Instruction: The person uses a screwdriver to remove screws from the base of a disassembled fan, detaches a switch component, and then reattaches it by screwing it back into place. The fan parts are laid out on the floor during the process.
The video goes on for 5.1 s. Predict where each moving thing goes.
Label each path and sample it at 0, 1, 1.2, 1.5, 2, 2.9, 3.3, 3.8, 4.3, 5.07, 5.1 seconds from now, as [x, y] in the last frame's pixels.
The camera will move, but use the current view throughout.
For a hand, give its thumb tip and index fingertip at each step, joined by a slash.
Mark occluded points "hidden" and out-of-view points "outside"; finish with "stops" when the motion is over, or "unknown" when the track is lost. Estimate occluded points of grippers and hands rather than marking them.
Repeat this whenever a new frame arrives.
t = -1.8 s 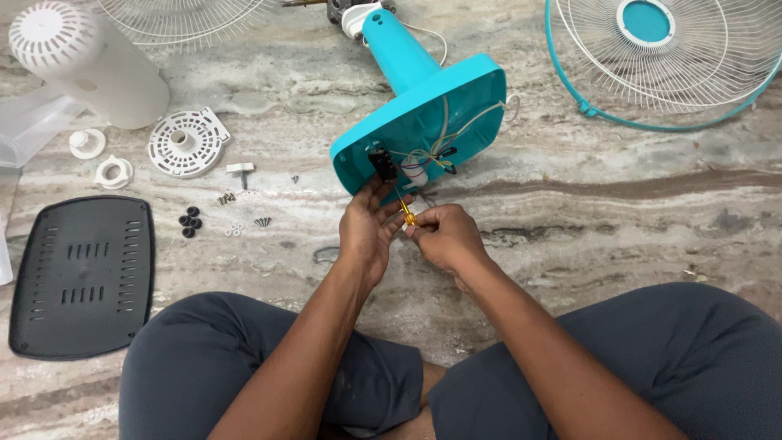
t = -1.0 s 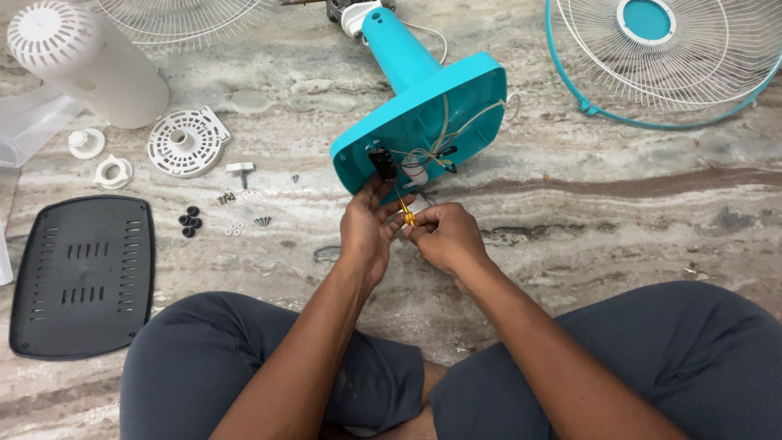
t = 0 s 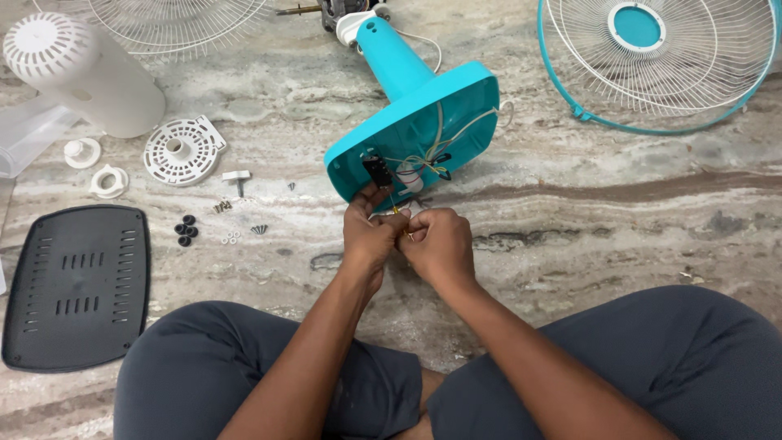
yellow-handled screwdriver: [397, 213] [402, 229] [403, 227] [402, 227] [403, 230] [399, 229] [404, 227] [401, 228] [401, 231] [408, 227] [408, 227]
right hand: [402, 236]/[408, 233] [403, 254]/[405, 254] [404, 255]/[411, 250] [400, 242]/[409, 243] [398, 251]/[401, 247] [405, 249]/[400, 244] [409, 251]/[415, 238] [397, 243]/[404, 233] [399, 248]/[399, 252] [400, 240]/[418, 237] [399, 240]/[418, 238]

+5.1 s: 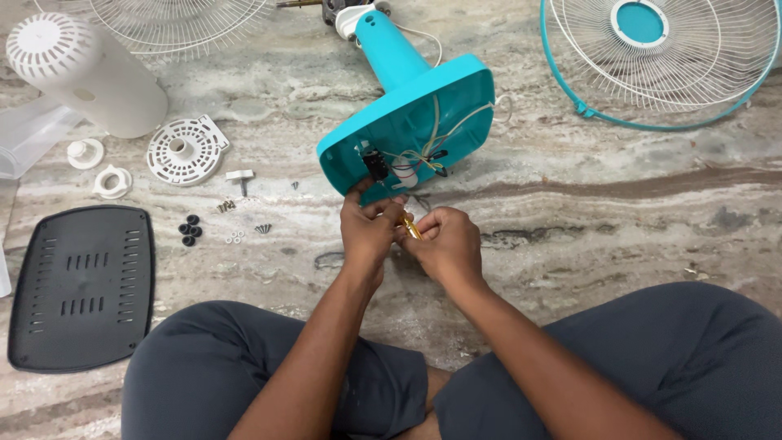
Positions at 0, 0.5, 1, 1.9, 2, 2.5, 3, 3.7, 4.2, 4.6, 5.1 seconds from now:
right hand: [400, 238]/[419, 236] [403, 244]/[406, 241] [404, 241]/[406, 244] [401, 238]/[406, 240] [399, 237]/[406, 240] [400, 237]/[405, 236] [408, 232]/[417, 230] [407, 239]/[408, 240] [403, 239]/[410, 234] [402, 235]/[411, 231] [417, 238]/[410, 236]

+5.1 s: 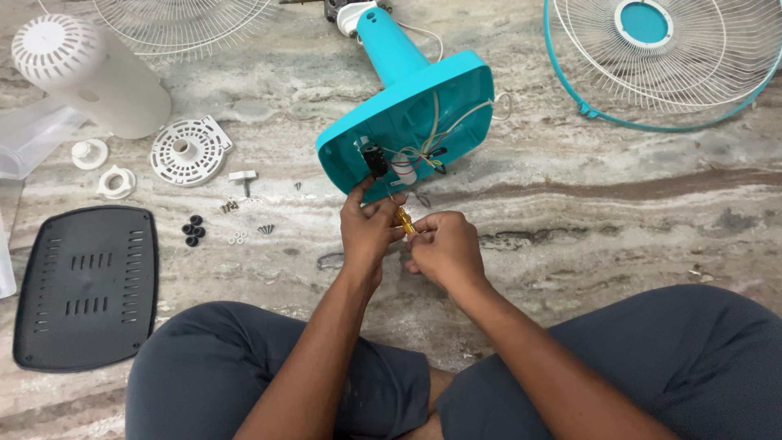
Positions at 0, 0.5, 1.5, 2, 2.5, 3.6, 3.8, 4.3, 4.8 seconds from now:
yellow-handled screwdriver: [404, 220] [396, 213] [413, 211] [413, 215] [410, 225] [401, 214] [399, 212] [400, 213] [405, 204]
left hand: [395, 200]/[374, 178] [376, 200]/[361, 186] [350, 189]/[337, 177] [392, 196]/[325, 179] [406, 204]/[375, 207] [345, 201]/[345, 174] [360, 202]/[341, 171] [362, 208]/[342, 169] [369, 211]/[353, 173]
right hand: [417, 239]/[410, 237] [406, 233]/[405, 227] [432, 230]/[428, 218] [421, 233]/[427, 219] [402, 233]/[418, 223] [401, 237]/[417, 231] [395, 231]/[400, 229] [404, 235]/[407, 227] [407, 215]/[404, 215]

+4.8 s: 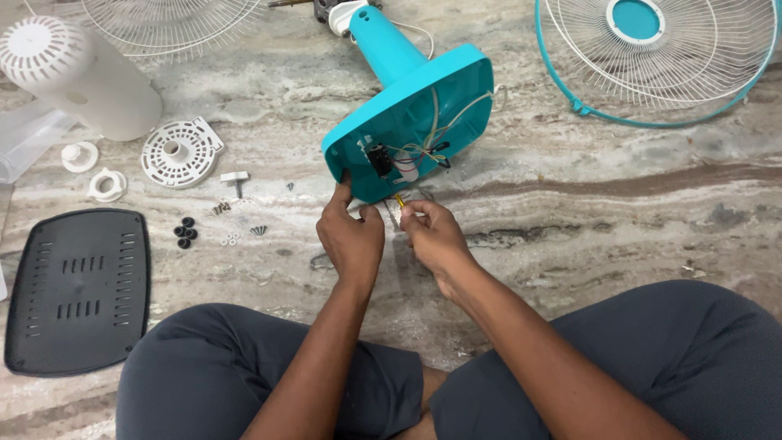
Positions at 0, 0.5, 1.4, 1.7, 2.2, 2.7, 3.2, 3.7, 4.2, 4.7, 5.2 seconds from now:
yellow-handled screwdriver: [401, 203] [410, 211] [414, 215] [415, 218] [422, 216] [418, 204] [420, 206] [417, 206] [428, 206] stops
left hand: [364, 211]/[348, 171] [367, 216]/[351, 179] [412, 204]/[413, 208] [397, 204]/[396, 199] [389, 226]/[386, 193] [391, 227]/[388, 192] [392, 230]/[386, 193] [392, 229]/[386, 193] [393, 203]/[391, 195] [397, 185]/[405, 188] [401, 189]/[406, 198]
right hand: [403, 214]/[399, 213] [406, 225]/[415, 206] [413, 228]/[426, 207] [421, 235]/[412, 238] [423, 241]/[434, 226] [423, 216]/[425, 226] [422, 220]/[423, 213] [430, 214]/[430, 197] [421, 223]/[429, 197] stops

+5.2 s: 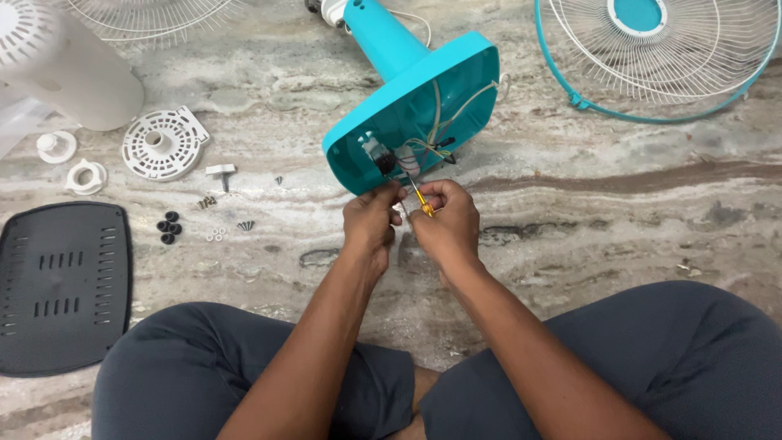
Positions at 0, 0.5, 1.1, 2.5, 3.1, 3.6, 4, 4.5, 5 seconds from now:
yellow-handled screwdriver: [423, 200] [421, 207] [417, 209] [386, 253] [385, 247] [436, 187] [418, 196] [420, 193] [440, 180]
teal fan base with motor: [409, 97] [409, 97] [409, 97] [409, 97] [409, 97] [401, 99] [399, 103] [369, 112] [357, 111]
black switch with white buttons: [382, 159] [399, 190] [394, 196] [390, 187] [390, 187] [390, 186] [389, 191] [383, 217] [417, 207]
left hand: [396, 184]/[402, 193] [394, 193]/[402, 205] [383, 209]/[383, 216] [251, 179]/[256, 181] [263, 174]/[259, 170] [341, 186]/[324, 155] [336, 186]/[328, 170] [293, 176]/[289, 155] [284, 172]/[276, 147]
right hand: [416, 217]/[423, 195] [413, 215]/[416, 198] [406, 219]/[413, 201] [381, 265]/[391, 251] [382, 272]/[391, 249] [405, 195]/[414, 195] [388, 212]/[391, 193] [399, 209]/[401, 207] [431, 186]/[436, 189]

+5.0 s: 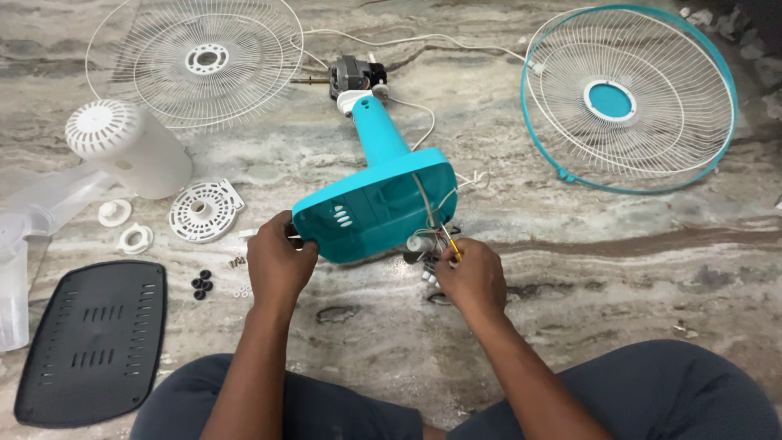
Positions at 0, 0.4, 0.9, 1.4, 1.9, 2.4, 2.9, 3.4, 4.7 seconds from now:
yellow-handled screwdriver: [453, 248] [476, 239] [456, 255] [470, 250] [392, 230] [268, 235] [202, 234] [241, 234] [151, 321]
left hand: [312, 243]/[306, 220] [312, 234]/[296, 213] [311, 231]/[297, 213] [279, 224]/[267, 213] [124, 241]/[110, 235] [91, 256]/[75, 255] [67, 260]/[45, 260] [72, 258]/[47, 253] [23, 392]/outside
right hand: [445, 254]/[450, 256] [458, 243]/[460, 242] [436, 282]/[448, 265] [456, 242]/[456, 254] [373, 229]/[373, 225] [260, 245]/[259, 247] [185, 253]/[193, 246] [223, 253]/[229, 245] [141, 346]/[144, 335]

